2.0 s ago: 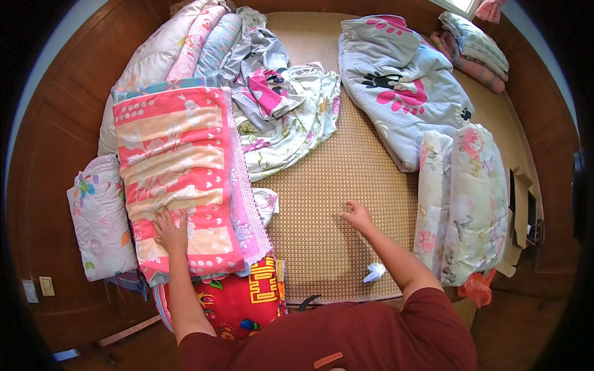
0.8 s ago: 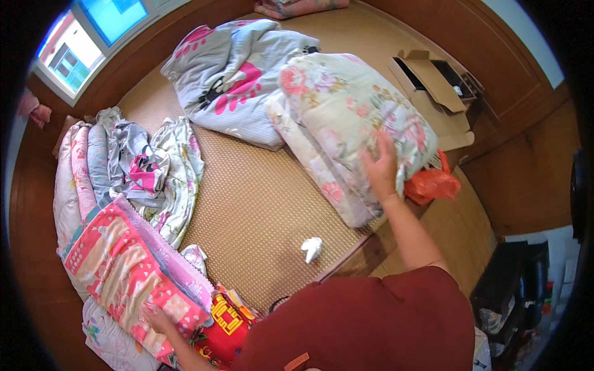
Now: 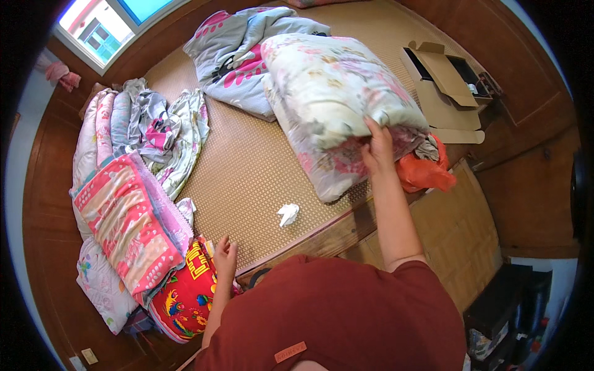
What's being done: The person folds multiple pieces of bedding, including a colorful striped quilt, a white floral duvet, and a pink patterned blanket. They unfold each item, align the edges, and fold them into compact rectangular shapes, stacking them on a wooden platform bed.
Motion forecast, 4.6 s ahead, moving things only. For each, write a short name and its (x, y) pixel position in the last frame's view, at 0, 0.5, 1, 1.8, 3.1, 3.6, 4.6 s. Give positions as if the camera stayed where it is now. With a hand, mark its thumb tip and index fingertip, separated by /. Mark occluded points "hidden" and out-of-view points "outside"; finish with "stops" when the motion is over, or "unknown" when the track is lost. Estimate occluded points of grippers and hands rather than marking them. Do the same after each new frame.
white floral duvet: (336, 104) (318, 139) (322, 140) (199, 193) (196, 218) (204, 214) (203, 206)
left hand: (235, 243)/(227, 234) (244, 201)/(249, 197) (246, 197)/(246, 188) (104, 277)/(101, 275) (136, 289)/(139, 285) (153, 288)/(159, 285) (99, 266)/(101, 252)
right hand: (366, 120)/(364, 115) (305, 230)/(302, 225) (409, 191)/(396, 185) (247, 264)/(250, 250) (283, 154)/(284, 135) (357, 228)/(355, 230) (330, 135)/(321, 138)

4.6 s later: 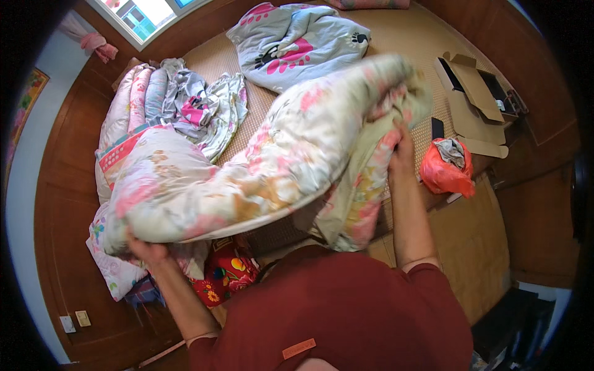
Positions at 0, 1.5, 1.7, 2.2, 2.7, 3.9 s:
white floral duvet: (265, 176) (266, 160) (259, 157) (248, 151) (264, 154) (239, 173)
left hand: (130, 230)/(135, 216) (227, 260)/(227, 256) (163, 273)/(167, 266) (145, 178)/(133, 171) (187, 253)/(171, 246) (181, 275)/(180, 270)
right hand: (395, 124)/(389, 125) (366, 192)/(363, 197) (373, 164)/(366, 163) (433, 97)/(424, 95) (365, 161)/(362, 164) (261, 230)/(255, 221)

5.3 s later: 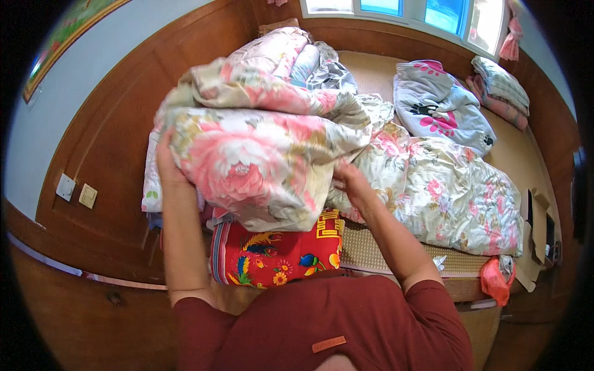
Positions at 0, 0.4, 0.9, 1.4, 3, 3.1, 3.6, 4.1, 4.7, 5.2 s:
white floral duvet: (348, 158) (343, 133) (332, 142) (327, 141) (270, 191) (267, 191) (299, 192) (297, 192) (265, 188) (276, 179)
left hand: (170, 129)/(188, 120) (120, 49)/(140, 37) (225, 150)/(228, 153) (225, 132)/(234, 126) (132, 141)/(138, 136) (134, 130)/(140, 126) (216, 188)/(204, 178) (179, 188)/(170, 182) (165, 182)/(163, 183) (172, 159)/(170, 156)
right hand: (335, 168)/(329, 166) (319, 60)/(313, 52) (324, 174)/(331, 156) (319, 190)/(321, 168) (290, 150)/(291, 135) (288, 137)/(291, 117) (313, 198)/(317, 179) (322, 186)/(325, 181) (280, 162)/(285, 152) (284, 149)/(293, 132)

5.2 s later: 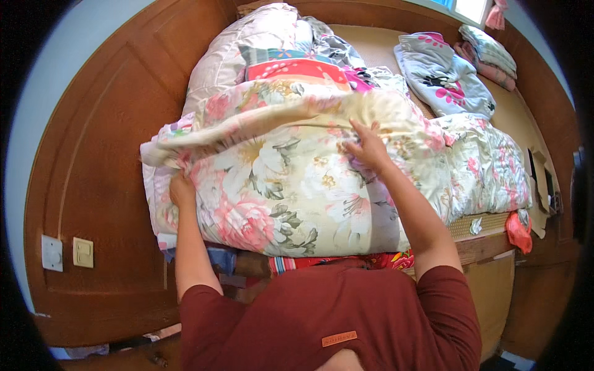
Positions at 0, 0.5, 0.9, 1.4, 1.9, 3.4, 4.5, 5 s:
white floral duvet: (348, 176) (351, 170) (355, 171) (344, 173) (344, 177) (415, 160) (400, 165) (347, 168)
left hand: (187, 174)/(182, 172) (200, 180)/(189, 177) (166, 162)/(163, 163) (163, 238)/(154, 238) (196, 235)/(205, 234) (316, 85)/(316, 84) (330, 114)/(329, 95) (315, 173)/(307, 155)
right hand: (348, 140)/(353, 120) (377, 181)/(381, 171) (367, 176)/(372, 161) (356, 165)/(365, 141) (331, 154)/(331, 138) (441, 109)/(440, 107) (431, 142)/(434, 135) (397, 186)/(400, 169)

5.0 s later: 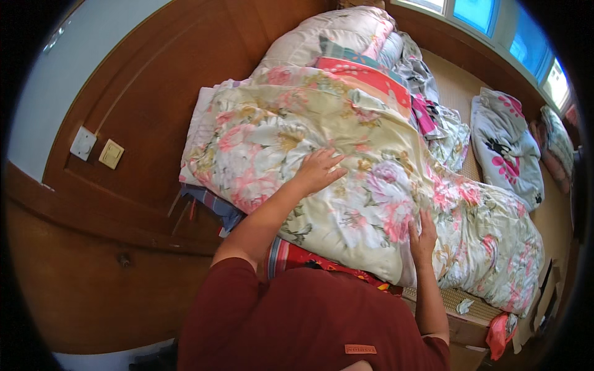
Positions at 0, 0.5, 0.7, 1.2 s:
white floral duvet: (376, 185) (365, 180) (349, 178) (333, 155)
left hand: (340, 174)/(341, 156) (239, 147)/(234, 136) (211, 124)/(204, 117) (203, 104)/(205, 103)
right hand: (411, 224)/(422, 211) (380, 233)/(388, 220) (382, 170)/(394, 151) (341, 109)/(346, 97)

